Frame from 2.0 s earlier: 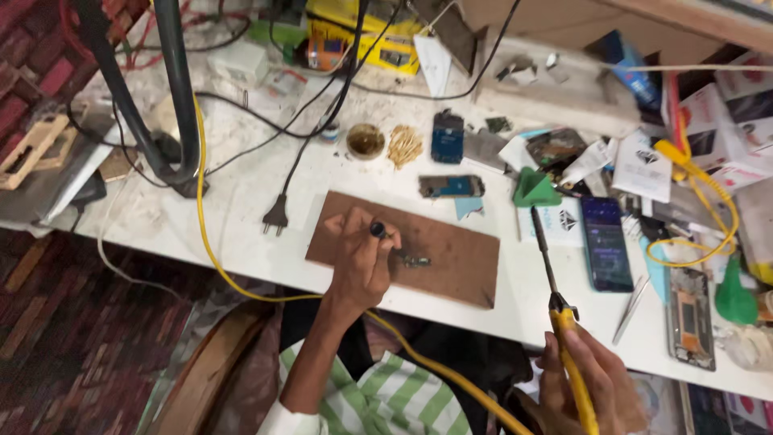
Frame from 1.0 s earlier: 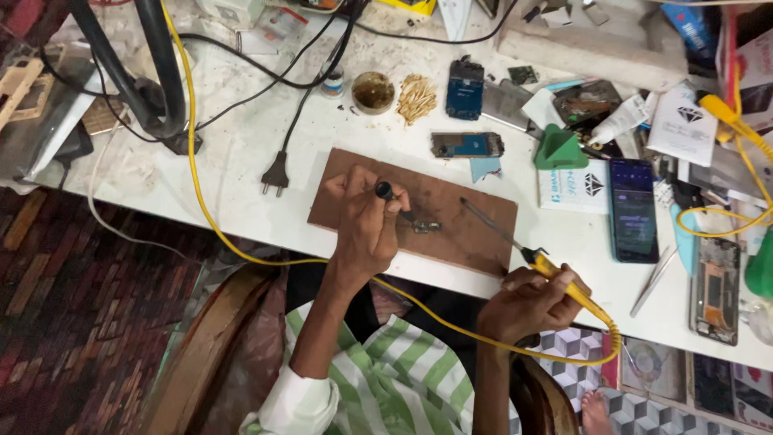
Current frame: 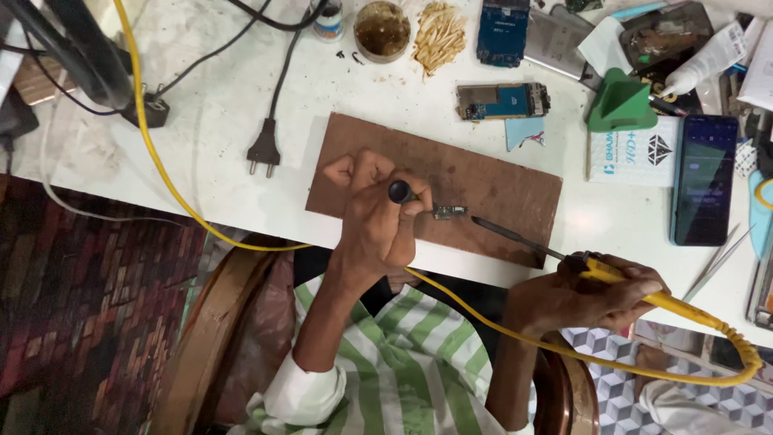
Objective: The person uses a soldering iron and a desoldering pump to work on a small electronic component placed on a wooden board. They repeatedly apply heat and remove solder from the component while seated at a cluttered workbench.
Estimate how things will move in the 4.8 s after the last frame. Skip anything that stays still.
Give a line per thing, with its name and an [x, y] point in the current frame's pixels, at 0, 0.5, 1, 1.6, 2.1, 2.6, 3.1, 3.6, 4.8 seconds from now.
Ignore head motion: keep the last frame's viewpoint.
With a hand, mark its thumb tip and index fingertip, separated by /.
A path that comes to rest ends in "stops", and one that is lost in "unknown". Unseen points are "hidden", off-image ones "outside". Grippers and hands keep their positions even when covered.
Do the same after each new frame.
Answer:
yellow soldering iron: [600, 272] [593, 273] [592, 265] [585, 252] [584, 253] [578, 238] [586, 251] [583, 248] [579, 265]
left hand: [420, 188]/[415, 203] [415, 198]/[414, 207] [422, 192]/[418, 203] [418, 190]/[414, 201] [417, 193]/[424, 190] [415, 191]/[416, 204] [422, 192]/[423, 202] [422, 193]/[419, 206] [412, 197]/[411, 211]
right hand: [634, 283]/[612, 263] [644, 288]/[616, 280] [639, 273]/[622, 262] [623, 239]/[605, 251] [621, 245]/[593, 256] [616, 225]/[596, 242] [624, 244]/[606, 251] [627, 243]/[604, 253] [623, 256]/[630, 253]

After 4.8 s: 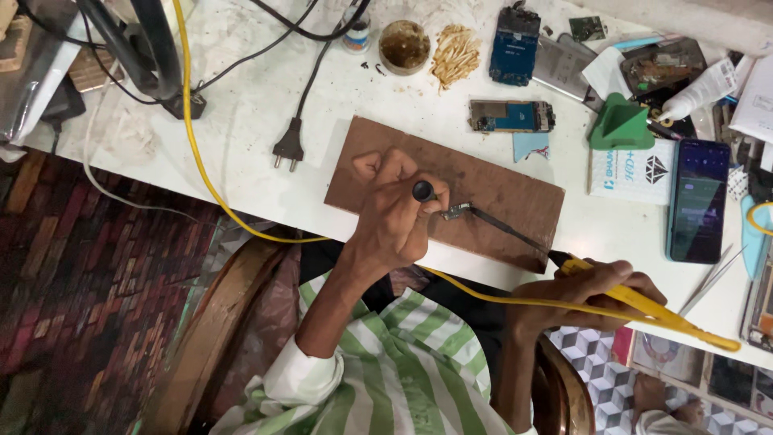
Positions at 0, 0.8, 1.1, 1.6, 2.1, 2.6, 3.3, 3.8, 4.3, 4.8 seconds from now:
yellow soldering iron: [585, 271] [579, 258] [579, 258] [578, 242] [551, 243] [549, 256] [579, 267] [569, 273] stops
right hand: [628, 263]/[634, 262] [624, 254]/[595, 267] [623, 257]/[596, 267] [611, 223]/[619, 238] [545, 227]/[579, 233] [540, 238]/[564, 247] [591, 255]/[634, 295] [611, 305]/[624, 282] [599, 295]/[609, 278] [605, 295]/[617, 279]

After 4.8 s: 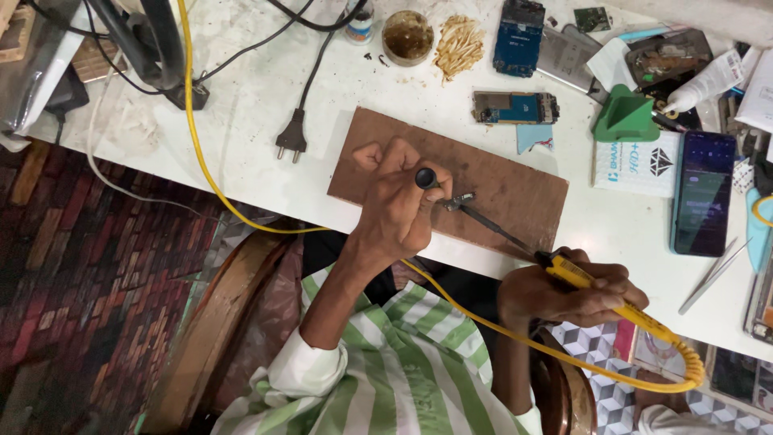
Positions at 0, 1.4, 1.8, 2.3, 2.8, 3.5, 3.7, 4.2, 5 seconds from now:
yellow soldering iron: [570, 271] [565, 224] [591, 262] [579, 265] [575, 264] [571, 262] [572, 263] [573, 251] [571, 221]
left hand: [442, 183]/[435, 198] [430, 181]/[440, 180] [438, 181]/[439, 193] [442, 177]/[438, 187] [441, 176]/[435, 193] [434, 176]/[437, 185] [438, 178]/[438, 188] [438, 179]/[435, 190] [441, 184]/[440, 196]
right hand: [607, 292]/[619, 276] [567, 218]/[600, 194] [639, 262]/[652, 250] [639, 295]/[619, 272] [641, 289]/[613, 271] [635, 282]/[609, 274] [635, 279]/[610, 272] [647, 259]/[619, 259] [582, 217]/[581, 209]

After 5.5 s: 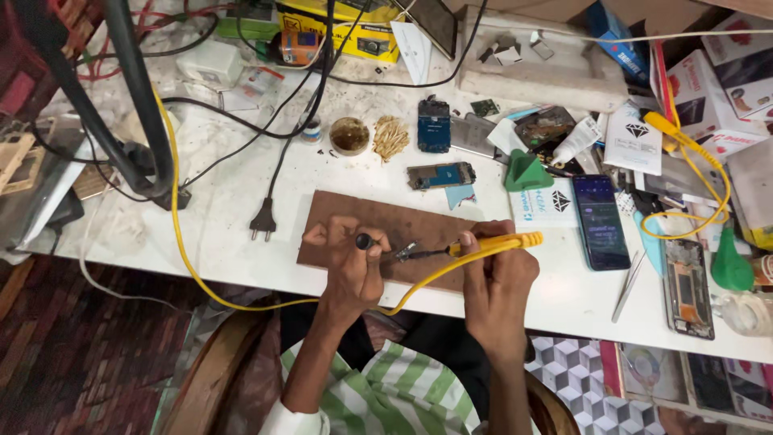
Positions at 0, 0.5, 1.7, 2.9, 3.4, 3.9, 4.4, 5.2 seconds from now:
yellow soldering iron: [473, 247] [563, 285] [558, 315] [555, 325] [564, 311] [545, 283] [525, 272] [509, 276]
black pen-shaped desoldering tool: [365, 242] [365, 232] [389, 234] [369, 238] [378, 224] [403, 215] stops
small circuit board component: [406, 250] [412, 235] hidden [412, 241] [403, 246] [410, 250] [411, 245] [409, 243]
left hand: [378, 241]/[379, 245] [379, 233]/[382, 240] [398, 233]/[401, 240] [380, 235]/[386, 238] [387, 227]/[388, 236] [412, 222]/[406, 232] stops
right hand: [467, 234]/[472, 234] [606, 290]/[582, 292] [596, 325]/[579, 319] [604, 334]/[571, 328] [600, 339]/[579, 309] [587, 300]/[559, 276] [567, 278]/[545, 270] [549, 278]/[530, 278]

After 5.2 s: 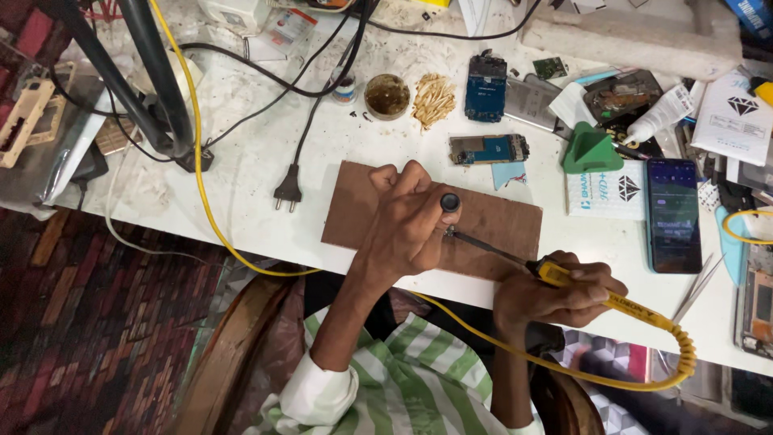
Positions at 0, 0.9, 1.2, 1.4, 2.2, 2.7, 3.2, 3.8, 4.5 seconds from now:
right hand: [612, 287]/[585, 279] [607, 294]/[587, 280] [604, 290]/[584, 282] [602, 289]/[583, 284] [605, 298]/[586, 289] [612, 292]/[585, 286] [605, 289]/[581, 287] [600, 282]/[582, 280] [600, 288]/[570, 284]

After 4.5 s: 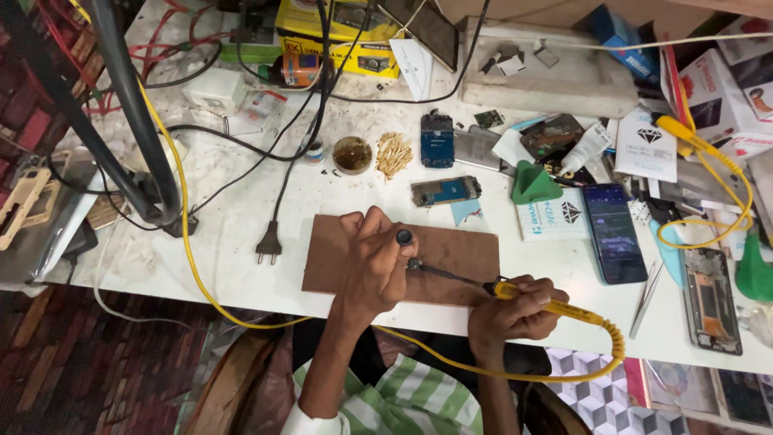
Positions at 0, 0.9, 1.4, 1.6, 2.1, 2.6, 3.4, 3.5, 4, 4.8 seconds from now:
yellow soldering iron: [511, 291] [491, 265] [488, 259] [493, 256] [539, 238] [475, 175] [455, 192] [455, 195] [456, 180] [457, 183]
right hand: [549, 292]/[527, 296] [500, 252]/[494, 255] [480, 249]/[486, 254] [477, 247]/[488, 251] [541, 246]/[557, 237] [469, 183]/[480, 173] [456, 195]/[462, 195] [455, 199]/[461, 200] [453, 183]/[460, 180] [457, 188]/[463, 189]

